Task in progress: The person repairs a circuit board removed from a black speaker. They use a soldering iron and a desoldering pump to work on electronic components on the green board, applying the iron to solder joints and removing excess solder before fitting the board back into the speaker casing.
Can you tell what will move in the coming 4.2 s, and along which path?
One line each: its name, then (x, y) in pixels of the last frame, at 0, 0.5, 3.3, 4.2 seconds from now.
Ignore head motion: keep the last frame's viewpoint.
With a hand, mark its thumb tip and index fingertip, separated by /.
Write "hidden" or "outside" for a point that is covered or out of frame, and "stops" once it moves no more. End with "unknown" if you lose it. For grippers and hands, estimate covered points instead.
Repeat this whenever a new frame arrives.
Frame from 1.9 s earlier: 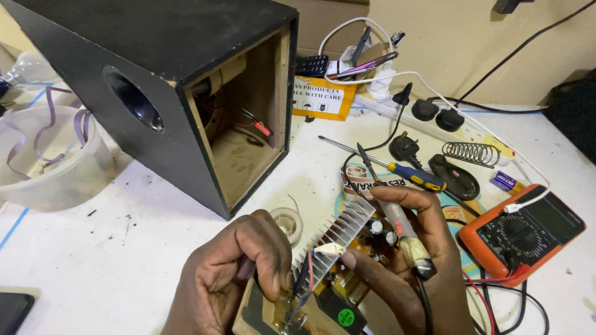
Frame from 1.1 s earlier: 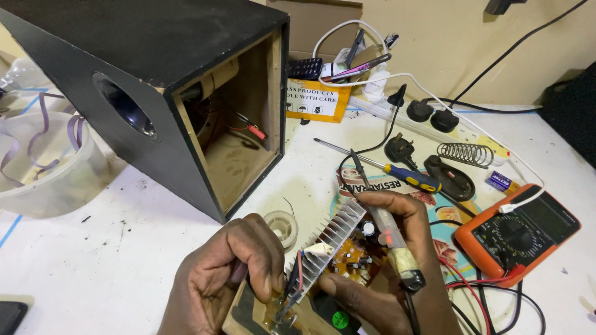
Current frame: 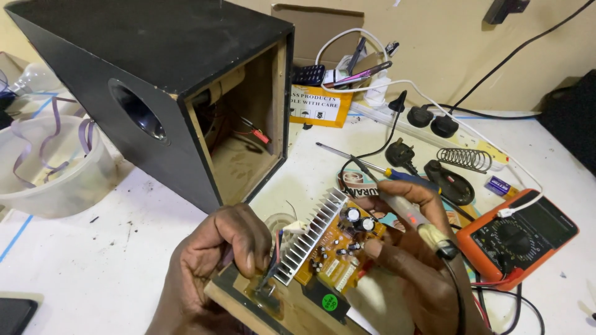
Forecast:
speaker back panel with circuit board: (303, 284) (305, 288) (329, 272) (332, 202)
soldering iron with translucent handle: (402, 207) (387, 221) (457, 209) (464, 215)
left hand: (214, 299)/(253, 262) (216, 293)/(258, 269) (215, 262)/(229, 255) (271, 228)/(280, 265)
right hand: (370, 244)/(382, 191) (339, 254)/(367, 204) (420, 241)/(427, 209) (424, 239)/(444, 198)

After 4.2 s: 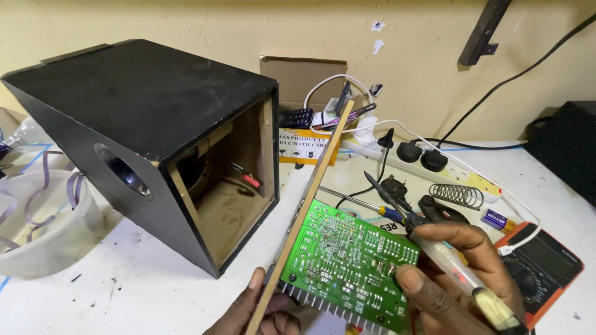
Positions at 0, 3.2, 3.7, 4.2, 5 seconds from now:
speaker back panel with circuit board: (317, 242) (232, 307) (226, 328) (364, 225) (327, 236)
soldering iron with translucent handle: (440, 253) (377, 264) (392, 279) (400, 278) (420, 277)
right hand: (404, 279)/(420, 236) (374, 312)/(356, 289) (369, 285)/(347, 262) (384, 296)/(405, 264) (392, 267)/(404, 251)

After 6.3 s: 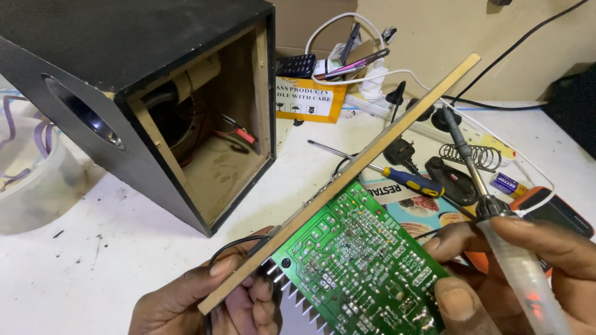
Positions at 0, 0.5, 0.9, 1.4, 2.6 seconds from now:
speaker back panel with circuit board: (340, 219) (339, 222) (336, 220) (318, 213) (322, 248)
soldering iron with translucent handle: (503, 244) (494, 249) (482, 245) (431, 242) (509, 310)
left hand: (228, 262)/(271, 235) (227, 263)/(269, 231) (227, 262)/(268, 227) (253, 249)/(249, 233) (238, 264)/(252, 235)
right hand: (452, 291)/(505, 225) (443, 282)/(487, 224) (439, 278)/(480, 230) (396, 252)/(418, 219) (558, 301)/(505, 298)

